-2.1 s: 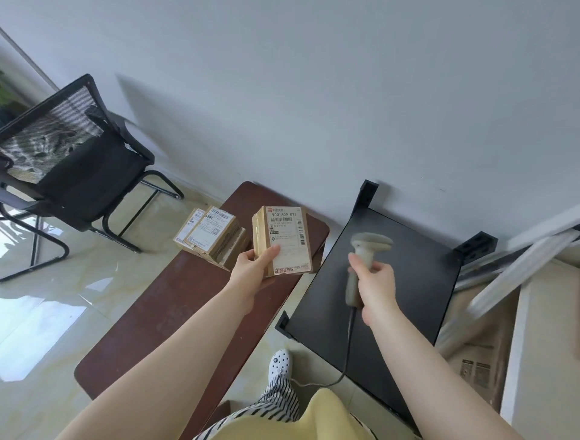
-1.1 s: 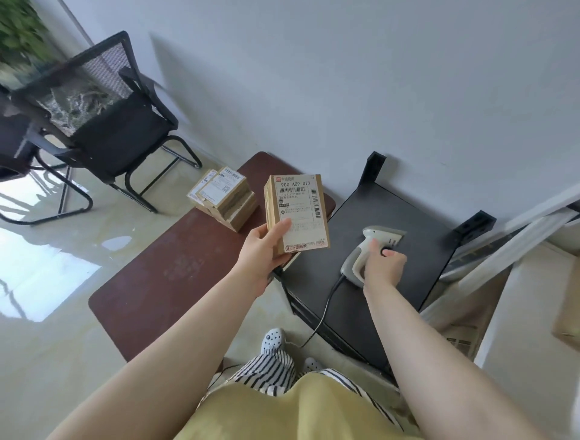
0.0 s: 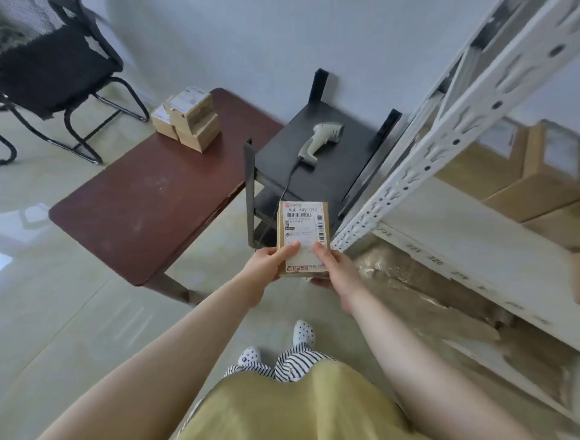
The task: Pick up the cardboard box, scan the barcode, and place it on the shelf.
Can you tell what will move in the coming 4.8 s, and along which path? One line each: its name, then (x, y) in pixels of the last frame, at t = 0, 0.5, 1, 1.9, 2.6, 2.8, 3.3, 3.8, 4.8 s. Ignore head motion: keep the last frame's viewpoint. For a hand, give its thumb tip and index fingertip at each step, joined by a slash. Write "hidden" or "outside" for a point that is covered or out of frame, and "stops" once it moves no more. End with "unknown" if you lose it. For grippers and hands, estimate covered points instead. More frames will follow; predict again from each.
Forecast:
small cardboard box with red-logo label: (303, 238) (454, 279) outside outside outside outside outside hidden hidden
left hand: (301, 245)/(300, 256) (457, 289)/(437, 297) outside/(548, 307) outside/(563, 270) outside/(545, 254) (535, 277)/(518, 277) (423, 298)/(431, 299) (250, 265)/(254, 269) (171, 131)/(173, 146)
right hand: (313, 244)/(307, 252) (463, 292)/(445, 296) outside/(575, 310) outside outside outside/(562, 303) (478, 276)/(483, 286) (295, 250)/(295, 262) (210, 106)/(213, 119)

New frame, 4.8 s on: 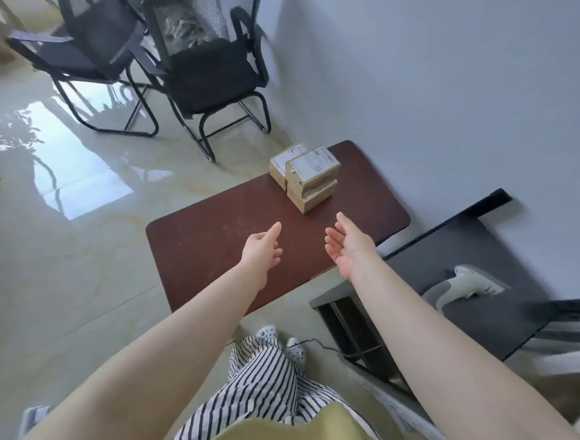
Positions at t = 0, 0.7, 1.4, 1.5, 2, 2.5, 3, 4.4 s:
gray handheld barcode scanner: (462, 286) (462, 286) (462, 286) (462, 286) (462, 286) (463, 288) (472, 264) (456, 200)
small cardboard box with QR-code label: (313, 170) (313, 165) (339, 169) (345, 168) (403, 194) (415, 209) (386, 201) (382, 191)
left hand: (279, 223)/(274, 235) (301, 158)/(290, 155) (330, 163)/(315, 166) (341, 159)/(323, 163) (410, 195)/(382, 180) (427, 213)/(398, 188) (398, 208)/(368, 181) (401, 202)/(369, 174)
right hand: (335, 214)/(331, 225) (316, 170)/(318, 179) (346, 164)/(349, 176) (355, 163)/(358, 174) (422, 194)/(422, 203) (456, 273)/(481, 298) (459, 259)/(465, 263) (471, 194)/(435, 198)

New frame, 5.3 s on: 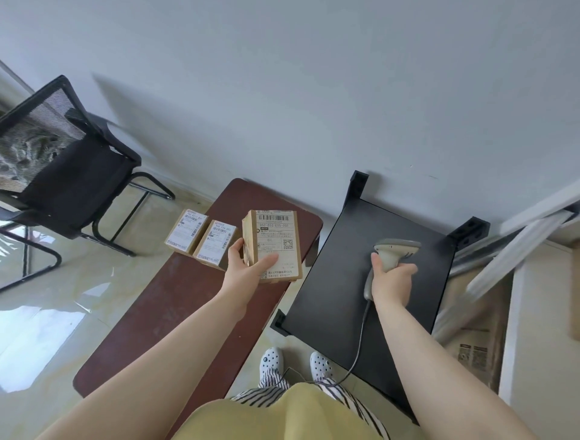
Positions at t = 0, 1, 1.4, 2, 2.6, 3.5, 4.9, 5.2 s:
small cardboard box with QR-code label: (273, 245) (284, 284) outside outside outside outside outside outside
left hand: (277, 256)/(246, 238) (287, 277)/(249, 260) (289, 378)/(266, 339) outside outside outside outside outside
right hand: (376, 253)/(395, 270) (316, 257)/(320, 257) (324, 375)/(305, 375) outside outside outside outside outside

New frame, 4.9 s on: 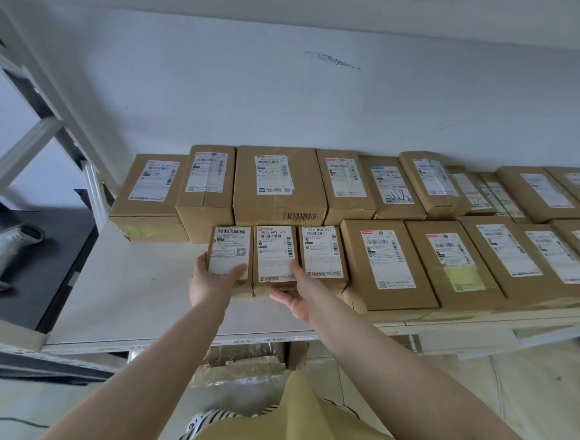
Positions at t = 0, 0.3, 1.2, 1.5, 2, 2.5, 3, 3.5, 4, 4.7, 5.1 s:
small cardboard box with QR-code label: (229, 258) (227, 260) (153, 300) hidden hidden hidden hidden hidden hidden hidden hidden
left hand: (243, 265)/(214, 252) (242, 262)/(199, 254) outside outside outside outside outside outside outside outside outside
right hand: (283, 262)/(280, 274) (286, 262)/(280, 280) outside outside outside outside outside outside outside outside outside/(11, 254)

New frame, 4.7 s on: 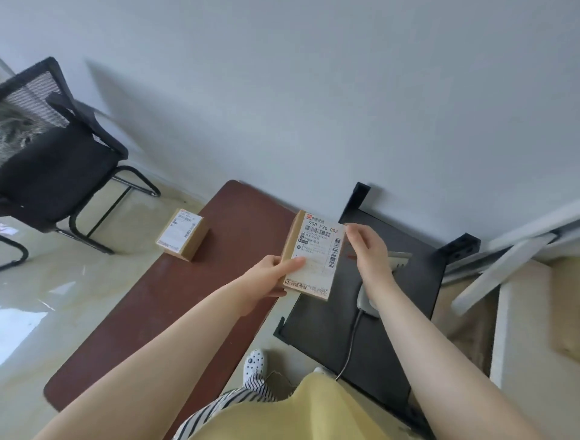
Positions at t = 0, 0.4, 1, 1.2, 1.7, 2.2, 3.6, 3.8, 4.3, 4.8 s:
gray handheld barcode scanner: (384, 275) (380, 272) (362, 255) (346, 268) (335, 272) (324, 250) (375, 273) (370, 274) stops
small cardboard box with red-logo label: (313, 255) (306, 268) (281, 250) (274, 248) (268, 249) (273, 243) (275, 256) (277, 260) (295, 254) (307, 293)
left hand: (308, 258)/(299, 267) (312, 275)/(291, 277) (277, 258)/(267, 258) (273, 255)/(261, 255) (263, 257)/(253, 255) (268, 244)/(261, 251) (271, 260)/(263, 269) (272, 263)/(266, 270) (291, 263)/(284, 269) (299, 310)/(308, 320)
right hand: (347, 228)/(343, 231) (358, 281)/(390, 280) (363, 263)/(361, 263) (355, 283)/(346, 276) (346, 290)/(339, 282) (318, 245)/(308, 253) (366, 269)/(382, 279) (360, 271)/(377, 281) (361, 258)/(373, 265) (317, 309)/(309, 310)

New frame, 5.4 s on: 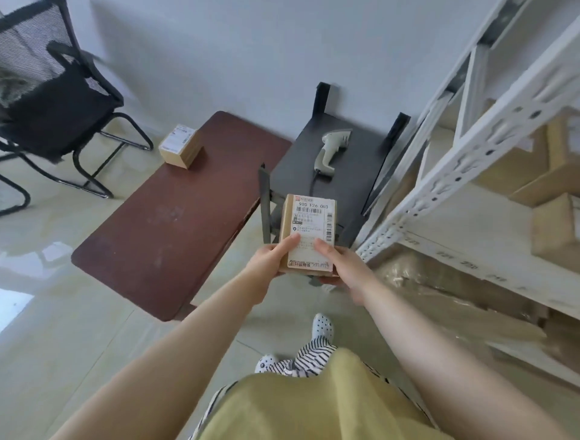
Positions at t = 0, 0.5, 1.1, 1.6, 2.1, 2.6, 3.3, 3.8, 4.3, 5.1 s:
small cardboard box with red-logo label: (308, 234) (438, 297) (572, 269) (557, 216) (555, 209) (560, 208) (551, 209) (558, 209) (566, 216) hidden
left hand: (303, 236)/(302, 248) (419, 295)/(410, 304) (552, 269)/(504, 265) (546, 216)/(501, 221) (540, 211)/(508, 209) (569, 215)/(522, 205) (549, 227)/(492, 228) (558, 224)/(504, 231) (508, 266)/(502, 273) (243, 311)/(243, 312)
right hand: (313, 238)/(306, 251) (437, 303)/(423, 308) (573, 269)/(543, 286) (556, 225)/(540, 242) (573, 223)/(551, 240) (570, 223)/(548, 238) (575, 227)/(554, 237) outside/(552, 247) (550, 263)/(545, 270) (299, 275)/(296, 281)

